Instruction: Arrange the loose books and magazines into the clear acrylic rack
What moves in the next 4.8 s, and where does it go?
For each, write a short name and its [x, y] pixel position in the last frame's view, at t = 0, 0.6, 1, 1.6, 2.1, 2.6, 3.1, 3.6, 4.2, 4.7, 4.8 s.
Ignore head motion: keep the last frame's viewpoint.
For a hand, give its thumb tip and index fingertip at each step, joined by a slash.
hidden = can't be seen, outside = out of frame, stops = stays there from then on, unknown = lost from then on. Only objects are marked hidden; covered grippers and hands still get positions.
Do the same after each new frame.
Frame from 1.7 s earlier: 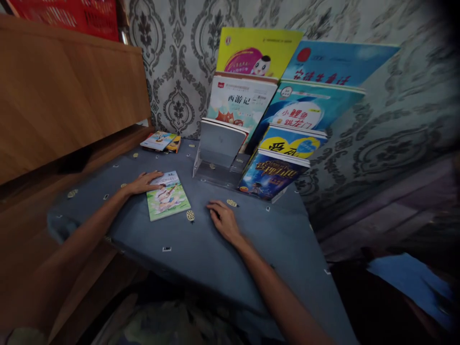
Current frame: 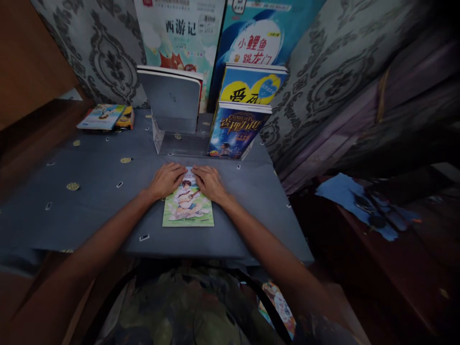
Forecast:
green book with boy playing guitar on cover: [188, 196] [188, 196] [190, 197] [189, 197] [188, 196] [187, 196] [187, 198] [188, 184] [188, 180] stops
left hand: [184, 175]/[188, 173] [179, 174]/[180, 174] [180, 178]/[181, 176] [190, 188]/[192, 187] [191, 199]/[195, 187] [191, 203]/[197, 197] [185, 230]/[197, 224] [180, 213]/[189, 206] [177, 173]/[180, 168] [174, 163]/[178, 159] [175, 162]/[177, 159]
right hand: [196, 176]/[189, 171] [205, 178]/[198, 171] [205, 182]/[198, 174] [200, 189]/[195, 181] [199, 201]/[193, 190] [205, 230]/[194, 224] [205, 234]/[197, 232] [205, 212]/[193, 206] [189, 183]/[183, 177] [185, 167]/[184, 159] [190, 167]/[189, 159]

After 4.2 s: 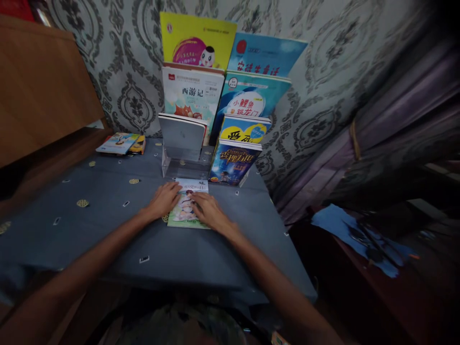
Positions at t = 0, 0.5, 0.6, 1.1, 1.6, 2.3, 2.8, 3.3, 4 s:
green book with boy playing guitar on cover: [190, 202] [191, 203] [191, 202] [189, 202] [190, 201] [190, 201] [190, 200] [179, 205] [175, 201]
left hand: [180, 195]/[184, 191] [179, 185]/[182, 182] [179, 185]/[181, 182] [179, 182]/[181, 180] [179, 182]/[181, 180] [178, 183]/[181, 180] [203, 226]/[208, 222] [193, 205]/[191, 205] [199, 203]/[194, 202]
right hand: [191, 205]/[186, 199] [188, 190]/[187, 183] [193, 190]/[192, 183] [197, 191]/[198, 182] [200, 192]/[199, 184] [208, 215]/[200, 210] [210, 214]/[201, 208] [190, 229]/[182, 223] [215, 186]/[209, 184]

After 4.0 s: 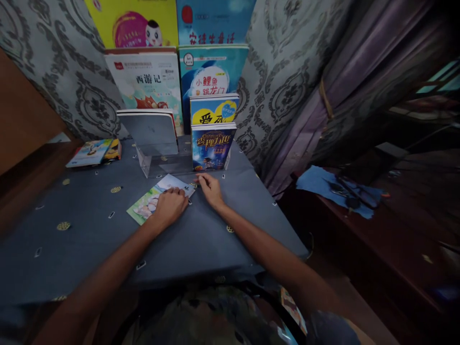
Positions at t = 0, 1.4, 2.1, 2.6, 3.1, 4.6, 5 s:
green book with boy playing guitar on cover: [162, 200] [167, 203] [167, 198] [167, 198] [167, 199] [159, 180] [158, 178]
left hand: [186, 196]/[181, 197] [165, 190]/[158, 193] [176, 224]/[177, 215] [170, 220]/[176, 214] [160, 203]/[158, 194] [142, 188]/[148, 178] [141, 188]/[149, 181]
right hand: [198, 177]/[192, 176] [184, 192]/[179, 189] [181, 192]/[177, 185] [181, 201]/[177, 192] [181, 220]/[177, 193] [178, 185]/[175, 181] [176, 184]/[172, 178]

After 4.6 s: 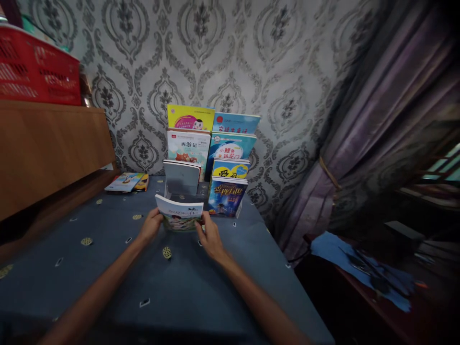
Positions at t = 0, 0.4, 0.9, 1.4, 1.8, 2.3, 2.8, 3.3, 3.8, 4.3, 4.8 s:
green book with boy playing guitar on cover: [180, 214] [179, 212] [180, 169] [183, 172] [183, 177] stops
left hand: [164, 218]/[172, 210] [163, 217]/[170, 212] [165, 171]/[168, 170] [168, 170]/[170, 167] stops
right hand: [197, 222]/[194, 217] [194, 220]/[192, 214] [199, 178]/[195, 173] [198, 177]/[196, 173] [198, 183]/[197, 178] stops

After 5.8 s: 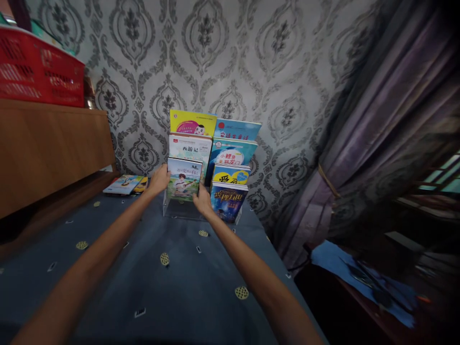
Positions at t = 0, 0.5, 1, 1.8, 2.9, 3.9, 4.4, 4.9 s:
blue book with girl in hat on cover: [122, 185] [122, 185] [122, 185] [124, 183] [129, 224] [168, 253] [174, 261] [180, 259]
right hand: [195, 194]/[195, 182] [195, 196]/[198, 183] [194, 198]/[199, 184] [182, 239]/[175, 233] [181, 239]/[175, 234] [149, 283]/[138, 282] [196, 257]/[191, 256] [202, 249]/[197, 248]

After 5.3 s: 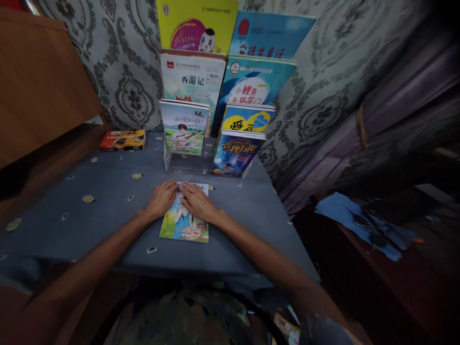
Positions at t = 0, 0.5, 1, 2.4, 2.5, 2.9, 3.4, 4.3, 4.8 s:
blue book with girl in hat on cover: [187, 211] [187, 210] [187, 210] [191, 196] [190, 195] [191, 194] [190, 193] [189, 195] [188, 196]
left hand: [175, 191]/[180, 186] [175, 191]/[180, 186] [182, 191]/[187, 188] [206, 225]/[213, 205] [206, 225]/[212, 205] [206, 222]/[212, 201] [202, 192]/[209, 187] [193, 221]/[207, 216] [172, 227]/[189, 219]
right hand: [181, 200]/[177, 188] [189, 198]/[187, 187] [208, 194]/[199, 186] [212, 188]/[203, 179] [212, 189]/[203, 179] [212, 189]/[203, 180] [213, 189]/[203, 180] [202, 200]/[201, 188] [201, 215]/[200, 200]

